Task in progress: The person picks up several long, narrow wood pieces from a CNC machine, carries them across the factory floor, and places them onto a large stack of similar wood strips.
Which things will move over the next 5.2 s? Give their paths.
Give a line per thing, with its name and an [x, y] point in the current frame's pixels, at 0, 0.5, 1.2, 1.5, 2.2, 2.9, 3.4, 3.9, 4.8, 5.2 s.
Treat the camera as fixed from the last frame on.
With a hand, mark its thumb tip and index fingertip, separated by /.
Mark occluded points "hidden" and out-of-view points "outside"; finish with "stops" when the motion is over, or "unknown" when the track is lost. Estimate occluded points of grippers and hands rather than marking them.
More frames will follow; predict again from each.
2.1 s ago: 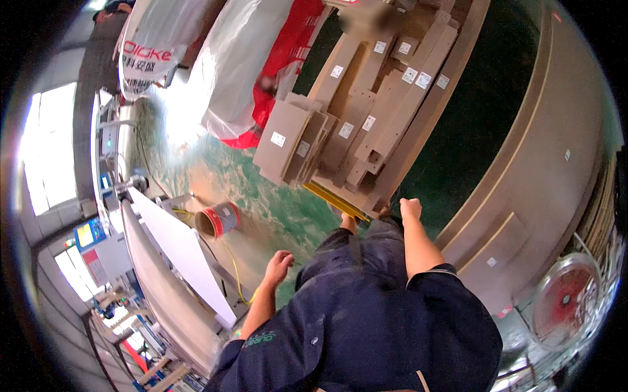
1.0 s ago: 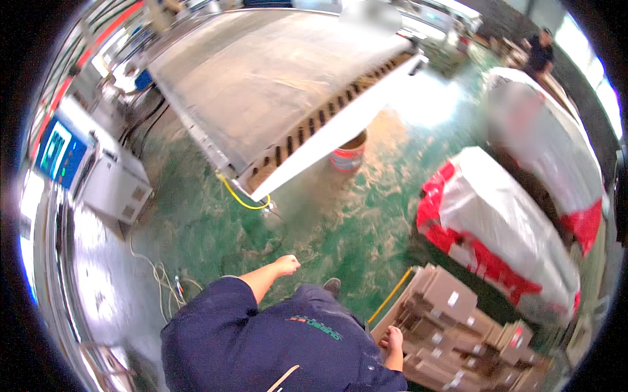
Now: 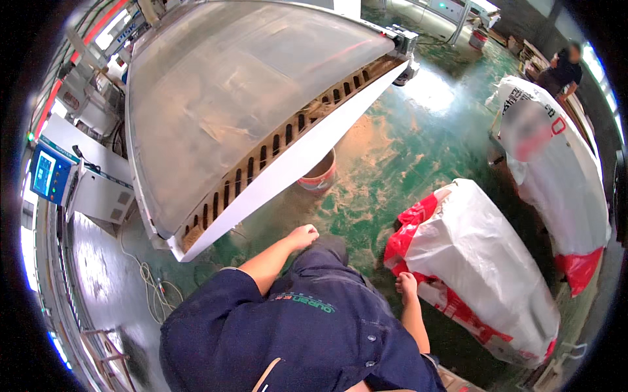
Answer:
left hand: [316, 235]/[315, 236] [380, 159]/[377, 160] [433, 97]/[429, 99] [444, 84]/[441, 87] [451, 33]/[448, 35] [420, 58]/[420, 61] outside [379, 1]/[380, 2] outside outside
right hand: [400, 275]/[399, 274] [434, 251]/[432, 250] [464, 163]/[461, 168] [480, 113]/[478, 114] [472, 121]/[471, 125] [465, 38]/[464, 38] [455, 31]/[455, 32] [423, 12]/[423, 13] outside outside

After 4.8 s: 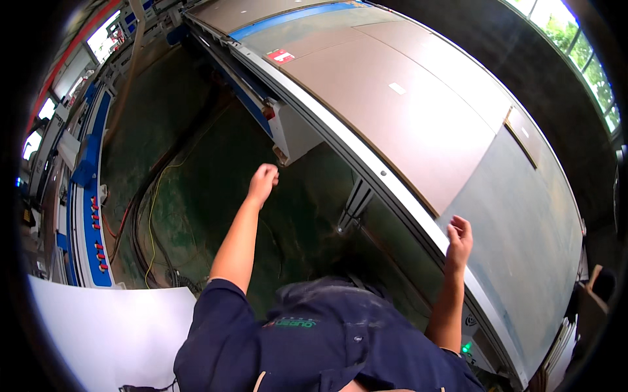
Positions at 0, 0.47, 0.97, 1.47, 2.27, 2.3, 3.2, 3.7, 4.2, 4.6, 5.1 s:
narrow brown board with red label: [311, 45] [311, 45] [311, 45] [322, 44] [325, 46] [325, 46] [324, 45] [319, 48] [308, 33] [294, 20] [291, 17]
thin bent wood strip: hidden hidden hidden hidden hidden hidden [374, 28] [373, 28] [356, 18] [336, 8] [326, 3]
left hand: [275, 169]/[276, 171] [310, 99]/[307, 96] [314, 88]/[304, 81] [307, 80]/[294, 74] [293, 79]/[278, 68] [292, 81]/[277, 68] [280, 77]/[275, 66] [281, 66]/[273, 60] [290, 67]/[286, 63] [285, 57]/[281, 57] [287, 52]/[286, 57]
right hand: [451, 226]/[454, 218] [459, 216]/[467, 213] [447, 262]/[456, 263] [453, 242]/[465, 242] [460, 245]/[471, 245] [460, 245]/[471, 245] [453, 220]/[465, 222] [350, 100]/[361, 93] [308, 73]/[325, 74] [303, 51]/[321, 45] [301, 33]/[319, 34]

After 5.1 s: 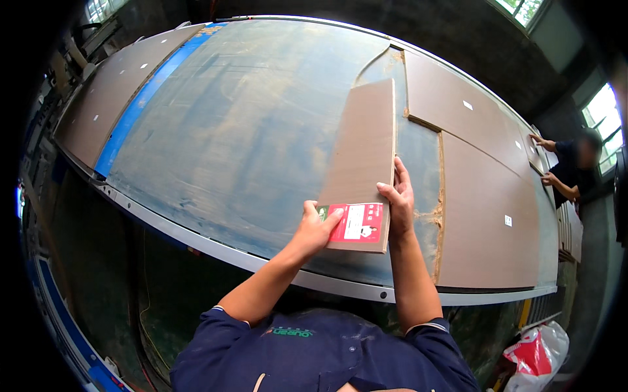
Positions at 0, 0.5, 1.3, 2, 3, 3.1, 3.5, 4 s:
narrow brown board with red label: [363, 159] [310, 184] [370, 315] [474, 381] outside outside outside outside
thin bent wood strip: [372, 61] [248, 70] [283, 176] [586, 235] outside outside outside outside
left hand: [336, 211]/[319, 207] [309, 263]/[306, 255] [355, 310]/[368, 304] outside/[442, 384] [423, 375]/[416, 367] [424, 359]/[419, 353] [386, 304]/[382, 297] [464, 338]/[462, 335]
right hand: [384, 186]/[394, 160] [355, 213]/[361, 172] outside/[404, 371] outside outside outside outside outside

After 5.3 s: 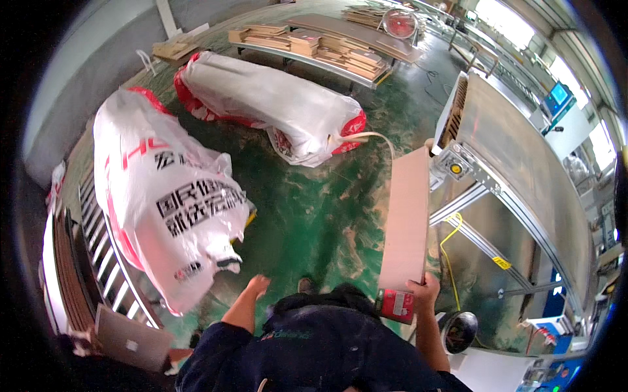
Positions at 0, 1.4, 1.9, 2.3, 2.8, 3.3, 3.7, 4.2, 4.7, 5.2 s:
narrow brown board with red label: [407, 225] [443, 70] [449, 59] [458, 53] [462, 51] [464, 45] [462, 37] [451, 26] [432, 12] [411, 5]
thin bent wood strip: [373, 134] [435, 40] [444, 36] [453, 35] [458, 37] [455, 31] [452, 24] [442, 14] outside outside
right hand: [411, 284]/[416, 279] [439, 80]/[444, 81] [448, 66]/[452, 68] [456, 58]/[460, 60] [462, 54]/[463, 55] [464, 48]/[465, 48] [463, 41]/[464, 41] [456, 31]/[456, 30] [439, 18]/[438, 17] [416, 9]/[415, 9]

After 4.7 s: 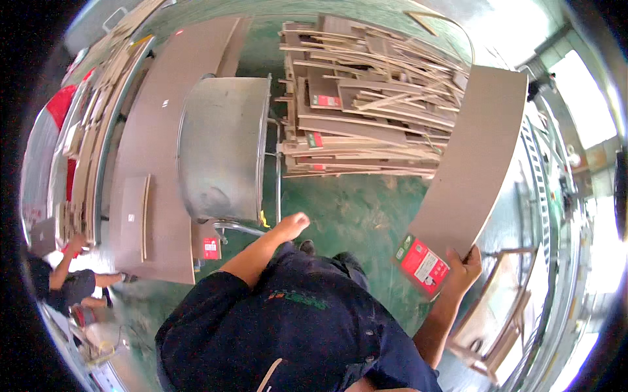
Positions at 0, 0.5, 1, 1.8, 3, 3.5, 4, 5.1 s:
narrow brown board with red label: [471, 176] [396, 52] [348, 36] [308, 74] [310, 99] [313, 100] [317, 106] [348, 98]
thin bent wood strip: [449, 21] outside outside [291, 16] [293, 54] [290, 106] [291, 55] [273, 55]
left hand: [307, 224]/[305, 225] [331, 116]/[331, 125] [316, 93]/[314, 101] [296, 93]/[294, 106] [298, 116]/[292, 126] [301, 119]/[295, 129] [313, 140]/[309, 149] [293, 76]/[289, 87]
right hand: [451, 252]/[460, 240] [412, 86]/[413, 80] [363, 51]/[364, 47] [325, 85]/[324, 82] [321, 119]/[322, 119] [326, 122]/[325, 123] [339, 122]/[341, 133] [392, 128]/[398, 135]

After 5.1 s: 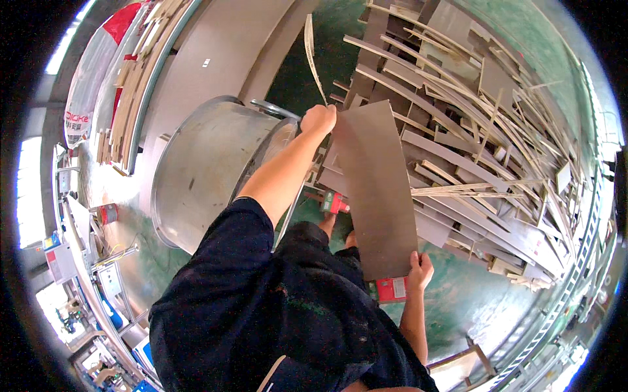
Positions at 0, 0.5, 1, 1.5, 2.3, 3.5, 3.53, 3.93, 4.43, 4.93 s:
narrow brown board with red label: [380, 194] [404, 233] [429, 254] [441, 267] [456, 252] [388, 205] [387, 202] [391, 135] stops
thin bent wood strip: [312, 61] [325, 39] [290, 55] [285, 72] [360, 10] [310, 53] [310, 55] [315, 81] [319, 42] [348, 25]
left hand: [331, 107]/[324, 117] [337, 97]/[331, 104] [340, 94]/[340, 101] [357, 84]/[350, 95] [372, 70]/[357, 77] [288, 24]/[272, 37] [287, 24]/[272, 38] [274, 40]/[260, 56] [291, 8]/[270, 28] outside
right hand: [415, 253]/[417, 262] [419, 262]/[417, 270] [419, 265]/[417, 269] [424, 266]/[424, 273] [454, 270]/[454, 278] [393, 221]/[391, 227] [391, 221]/[388, 225] [370, 200]/[384, 197] [373, 206]/[380, 201] [393, 233]/[397, 231]

